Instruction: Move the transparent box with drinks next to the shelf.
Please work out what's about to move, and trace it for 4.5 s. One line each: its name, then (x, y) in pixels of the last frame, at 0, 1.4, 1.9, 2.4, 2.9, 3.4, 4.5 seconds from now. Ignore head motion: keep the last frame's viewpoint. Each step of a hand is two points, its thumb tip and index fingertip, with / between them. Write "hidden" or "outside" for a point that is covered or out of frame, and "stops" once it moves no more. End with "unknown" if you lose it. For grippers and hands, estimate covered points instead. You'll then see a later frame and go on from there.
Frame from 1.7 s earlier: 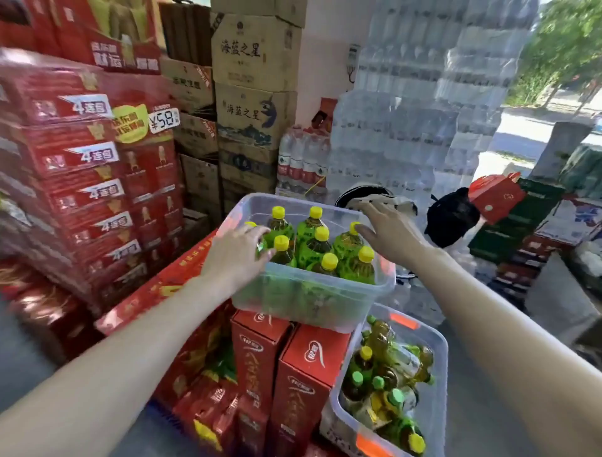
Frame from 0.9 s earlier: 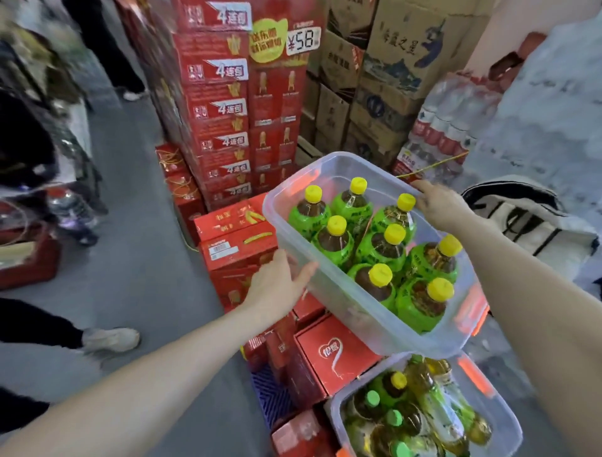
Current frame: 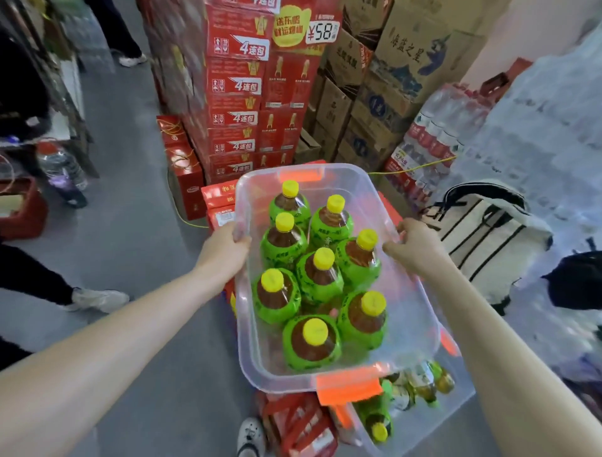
clear plastic box of yellow-capped bottles: (329, 278) outside outside outside outside outside outside
right hand: (386, 248)/(394, 240) outside outside outside outside outside outside

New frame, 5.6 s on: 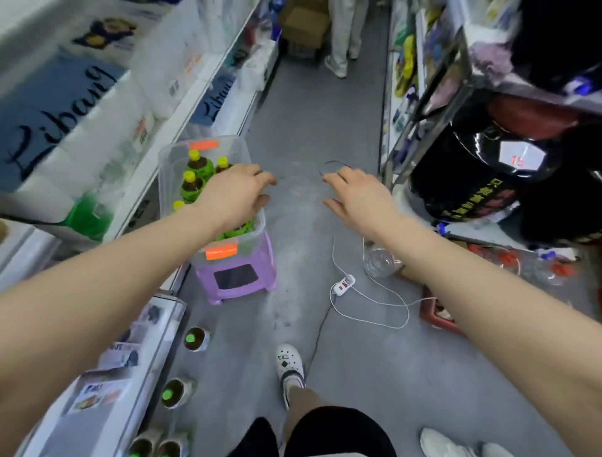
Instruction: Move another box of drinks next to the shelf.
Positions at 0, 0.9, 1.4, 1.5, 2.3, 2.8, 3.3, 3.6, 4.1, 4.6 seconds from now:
left hand: (266, 194)/(272, 178) outside unknown
right hand: (329, 204)/(333, 183) outside unknown

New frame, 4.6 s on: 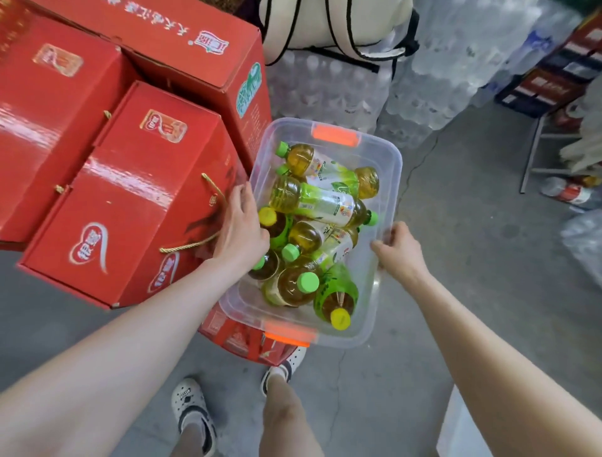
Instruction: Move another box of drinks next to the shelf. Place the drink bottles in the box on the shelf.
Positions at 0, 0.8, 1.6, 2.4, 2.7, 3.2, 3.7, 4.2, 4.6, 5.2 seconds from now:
clear plastic box of mixed tea bottles: (315, 234) (317, 308) outside outside outside outside outside outside outside outside
green tea bottle with green cap: (322, 204) (322, 204) (322, 204) (322, 204) (322, 204) (322, 204) (322, 204) (322, 204) (322, 204) outside
left hand: (261, 228)/(243, 185) (252, 289)/(260, 253) outside outside outside outside outside outside outside outside
right hand: (374, 242)/(383, 237) (393, 339)/(404, 326) outside outside outside unknown

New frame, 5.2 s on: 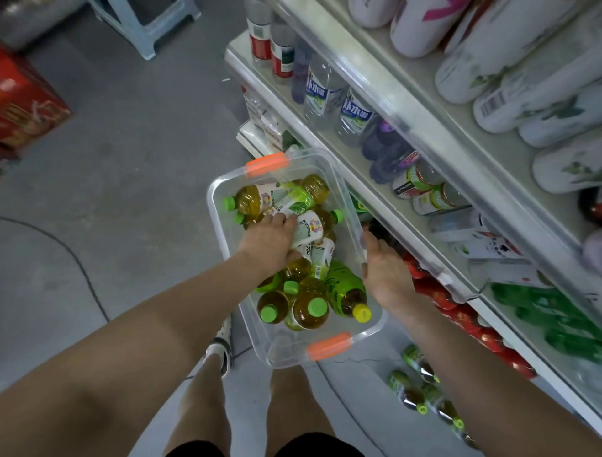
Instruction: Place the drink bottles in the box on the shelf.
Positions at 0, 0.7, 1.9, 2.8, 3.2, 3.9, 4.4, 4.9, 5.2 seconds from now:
green tea bottle with green cap: (301, 229) (235, 226) (224, 280) hidden hidden hidden hidden hidden hidden
green tea bottle with green cap: (296, 198) (291, 210) (506, 313) hidden hidden hidden hidden hidden hidden
left hand: (298, 252)/(291, 214) (237, 231)/(224, 227) (248, 383)/(248, 225) unknown
right hand: (371, 270)/(367, 237) (309, 213)/(284, 186) (451, 384)/(550, 351) unknown

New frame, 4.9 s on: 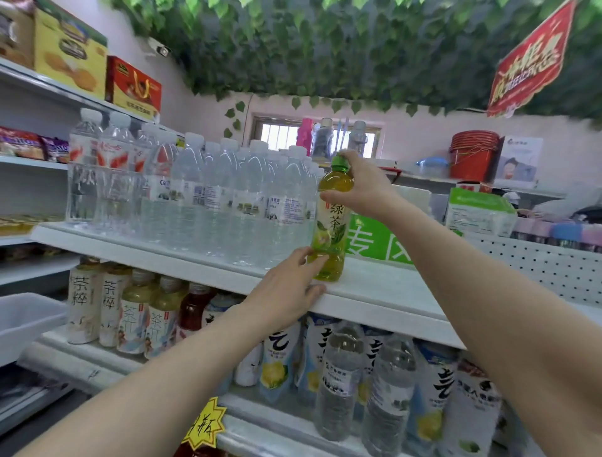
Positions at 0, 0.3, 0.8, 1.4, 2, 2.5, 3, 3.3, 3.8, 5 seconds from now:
left hand: (325, 282)/(328, 250) (333, 274)/(326, 251) (317, 281)/(313, 255) outside outside outside outside outside outside outside
right hand: (318, 196)/(339, 154) (320, 198)/(338, 158) (338, 207)/(347, 177) outside outside outside outside outside outside outside/(330, 456)

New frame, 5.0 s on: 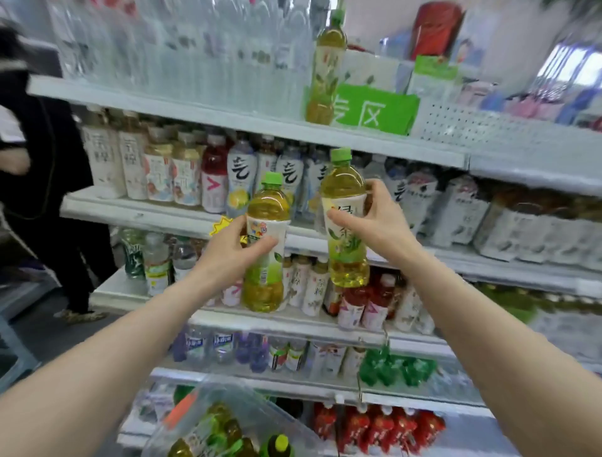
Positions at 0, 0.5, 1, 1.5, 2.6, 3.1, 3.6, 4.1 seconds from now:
green tea bottle with green cap: (266, 243) (309, 116) (311, 92) (313, 110) (367, 73) (362, 72) (360, 72) hidden
green tea bottle with green cap: (345, 219) (389, 60) (361, 76) (359, 70) hidden hidden hidden hidden
left hand: (279, 238)/(270, 226) (322, 100)/(312, 91) (320, 78)/(313, 71) (318, 94)/(315, 88) (360, 127)/(361, 107) (361, 120)/(354, 103) (351, 111)/(345, 96) (257, 195)/(253, 181)
right hand: (329, 212)/(353, 190) (376, 43)/(410, 21) (351, 62)/(381, 40) (358, 46)/(375, 32) (356, 42)/(384, 8) (356, 41)/(370, 9) (364, 50)/(371, 18) (320, 193)/(322, 173)

